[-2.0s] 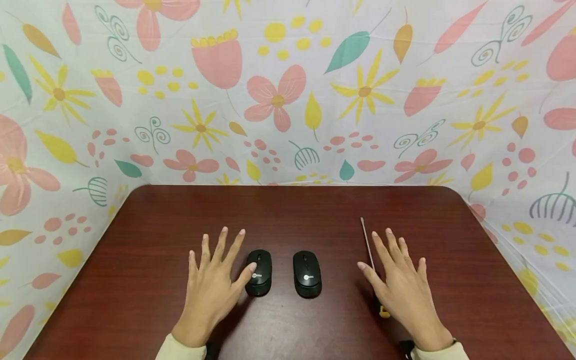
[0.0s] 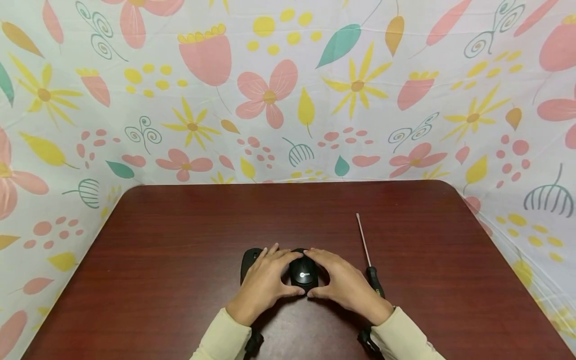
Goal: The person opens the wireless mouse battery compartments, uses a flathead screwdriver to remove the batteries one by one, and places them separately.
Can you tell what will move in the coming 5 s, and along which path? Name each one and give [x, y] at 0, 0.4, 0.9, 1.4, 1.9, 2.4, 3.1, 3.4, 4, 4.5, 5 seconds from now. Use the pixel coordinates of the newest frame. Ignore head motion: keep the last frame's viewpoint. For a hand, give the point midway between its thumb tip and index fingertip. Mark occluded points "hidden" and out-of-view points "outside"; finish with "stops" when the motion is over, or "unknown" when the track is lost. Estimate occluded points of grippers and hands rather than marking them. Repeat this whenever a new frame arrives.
left hand: [312, 273] [310, 274] [310, 272] [311, 267] [306, 259] [309, 261] [311, 255] stops
right hand: [316, 272] [318, 274] [317, 273] [316, 271] [318, 265] [324, 262] [326, 253] [323, 251] stops

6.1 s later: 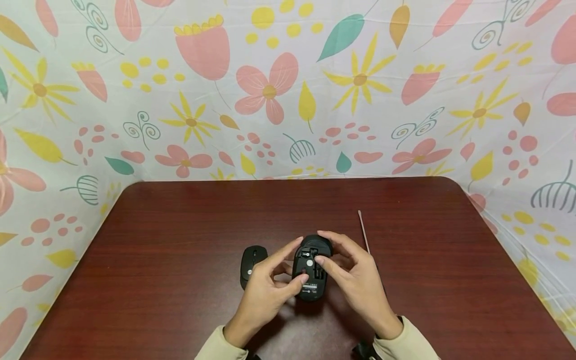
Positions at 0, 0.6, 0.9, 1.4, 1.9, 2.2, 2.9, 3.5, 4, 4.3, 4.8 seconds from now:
black wireless mouse: [311, 269] [306, 270] [301, 270] [287, 265] [285, 264] [291, 270] stops
curved black battery cover: [316, 243] [315, 242] [313, 241] [313, 240] [315, 235] [311, 232] [305, 232] stops
black and silver battery: hidden [313, 266] [308, 264] [294, 258] [292, 257] [298, 263] stops
left hand: [315, 258] [310, 258] [306, 257] [293, 253] [290, 253] [296, 257] [300, 260] [299, 259] stops
right hand: [326, 245] [323, 244] [323, 243] [324, 239] [329, 233] [325, 231] [319, 230] [319, 231] [322, 230] [330, 237] [361, 252]

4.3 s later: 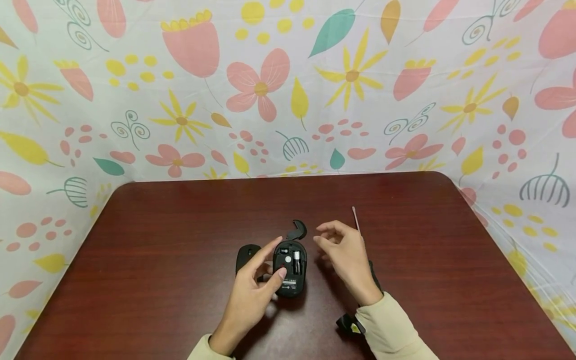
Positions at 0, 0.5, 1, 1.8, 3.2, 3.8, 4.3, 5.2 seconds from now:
black wireless mouse: [289, 268] [287, 270] [285, 270] [282, 272] [281, 274] [277, 272] [278, 268] [273, 267]
flathead screwdriver with black and yellow handle: [370, 263] [370, 263] [370, 263] [366, 260] [374, 259] [375, 270] [373, 283] [359, 299]
black and silver battery: [297, 262] [296, 264] [293, 265] [290, 267] [290, 270] [283, 269] stops
right hand: [325, 235] [355, 248] [371, 256] [372, 260] [379, 256] [380, 269] [378, 290] [369, 309]

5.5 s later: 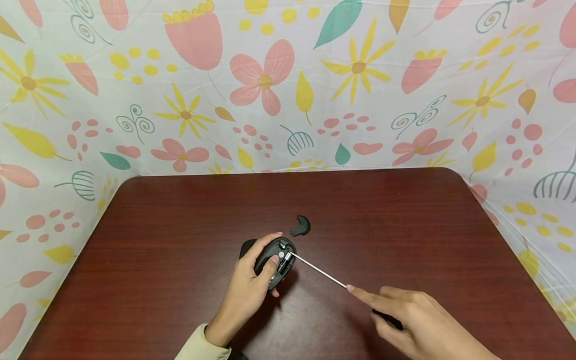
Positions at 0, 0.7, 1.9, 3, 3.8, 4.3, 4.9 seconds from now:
flathead screwdriver with black and yellow handle: [359, 296] [364, 285] [377, 280] [387, 276] [386, 254] [372, 251] [378, 260]
right hand: [370, 303] [365, 300] [371, 307] [372, 302] [382, 290] [390, 278] [395, 273]

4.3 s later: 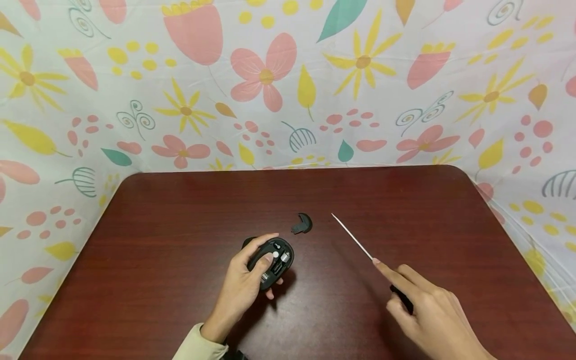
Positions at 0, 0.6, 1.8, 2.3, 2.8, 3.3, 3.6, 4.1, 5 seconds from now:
black wireless mouse: [272, 263] [272, 263] [274, 263] [274, 263] [274, 263] [277, 265] [279, 266] [284, 271] [287, 275]
flathead screwdriver with black and yellow handle: [381, 270] [390, 269] [402, 270] stops
black and silver battery: [282, 261] [281, 261] [284, 261] [284, 261] [284, 261] [287, 264] [289, 266] [295, 272] [299, 276]
left hand: [286, 245] [285, 244] [287, 244] [288, 244] [288, 244] [290, 245] [294, 247] [301, 253] [307, 257]
right hand: [394, 279] [399, 273] [411, 272] [411, 271] [410, 270] [386, 264] [362, 264] [328, 266] [314, 275]

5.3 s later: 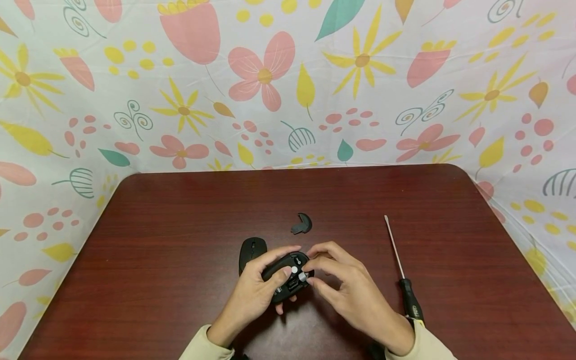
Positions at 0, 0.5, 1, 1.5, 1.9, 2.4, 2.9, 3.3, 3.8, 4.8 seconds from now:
black and silver battery: [299, 278] [301, 278] [318, 252] [333, 225] [330, 221] stops
left hand: [306, 258] [305, 257] [299, 258] [298, 259] [301, 258] [302, 259] [303, 260] [305, 261] [313, 268] [316, 273]
right hand: [314, 277] [317, 275] [337, 249] [351, 224] [348, 220] [347, 220] [348, 219] [348, 219] [350, 220] [365, 238]

